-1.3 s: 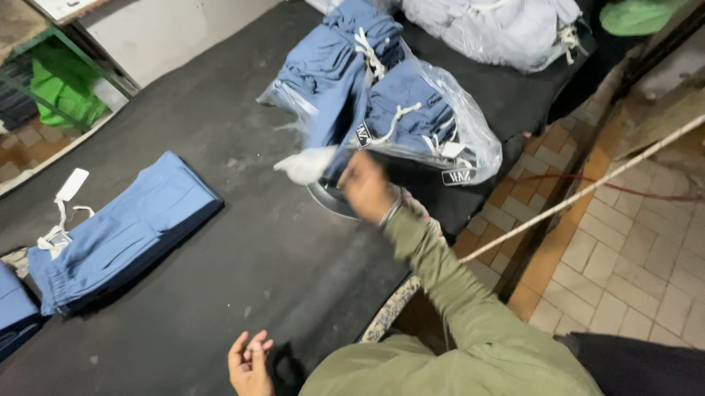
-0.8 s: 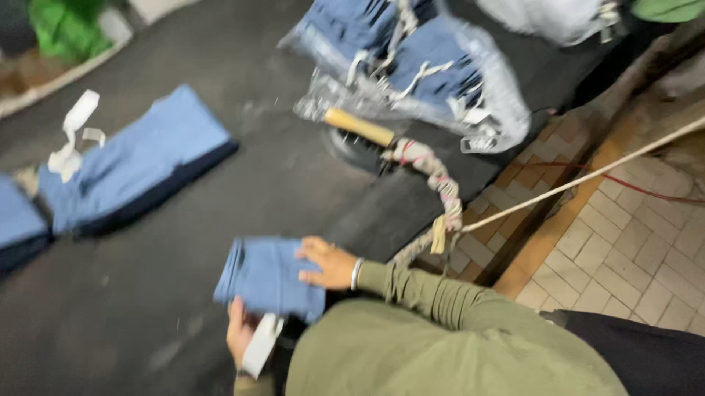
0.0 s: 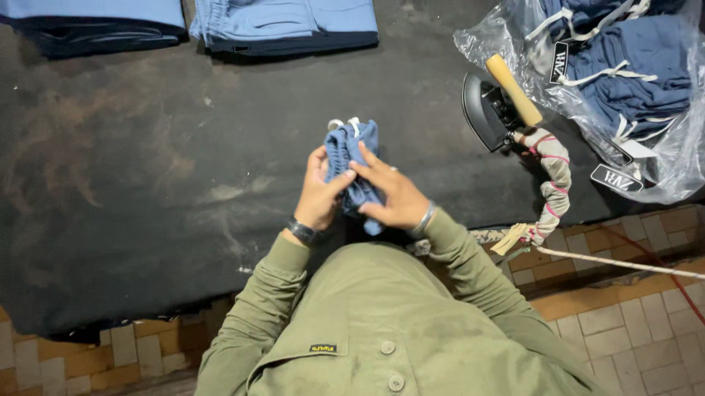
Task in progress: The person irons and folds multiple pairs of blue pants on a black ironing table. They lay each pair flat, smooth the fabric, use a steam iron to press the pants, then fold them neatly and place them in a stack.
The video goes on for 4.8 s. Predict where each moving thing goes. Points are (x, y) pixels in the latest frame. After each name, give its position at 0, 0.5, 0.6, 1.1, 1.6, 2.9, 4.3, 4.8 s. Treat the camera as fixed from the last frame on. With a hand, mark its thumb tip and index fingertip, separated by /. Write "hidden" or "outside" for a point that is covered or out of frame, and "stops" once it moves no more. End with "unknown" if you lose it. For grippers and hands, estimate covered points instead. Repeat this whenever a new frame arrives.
blue drawstring pants: (352, 171) (349, 176) (357, 174) (324, 144) (323, 142) (327, 139) stops
left hand: (343, 173)/(329, 145) (296, 198)/(276, 179) (303, 191)/(283, 168) (185, 158)/(168, 161) (220, 166)/(206, 165) (208, 150)/(223, 144) (335, 139)/(318, 110) (334, 147)/(320, 111)
right hand: (368, 202)/(359, 159) (381, 193)/(396, 167) (365, 204)/(377, 169) (449, 149)/(469, 139) (436, 139)/(449, 139) (440, 133)/(458, 124) (441, 121)/(445, 121) (433, 135)/(435, 105)

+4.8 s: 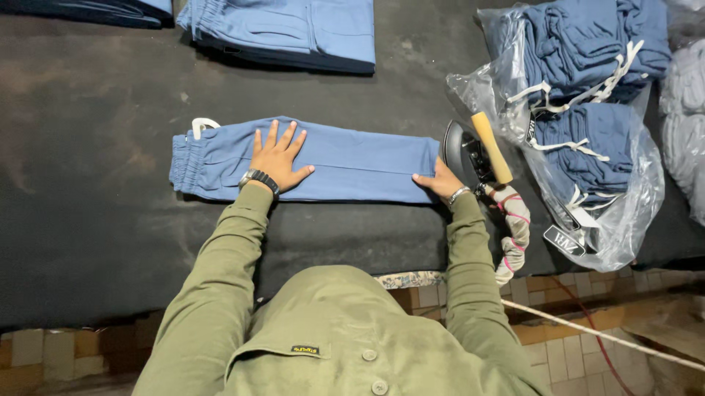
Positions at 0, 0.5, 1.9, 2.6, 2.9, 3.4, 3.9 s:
steam iron with wooden handle: (476, 152) (476, 152) (403, 142) (324, 150) (305, 138) (283, 142) (248, 142)
left hand: (312, 169)/(303, 131) (314, 168)/(304, 130) (184, 177)/(160, 178) (199, 179)/(184, 178) (179, 170)/(169, 166) (186, 165)/(179, 163) (178, 168)/(174, 170)
right hand: (411, 175)/(416, 146) (369, 179)/(384, 144) (406, 146)/(425, 138) (332, 150)/(338, 136) (313, 140)/(320, 127) (297, 143)/(295, 128) (253, 142)/(260, 128)

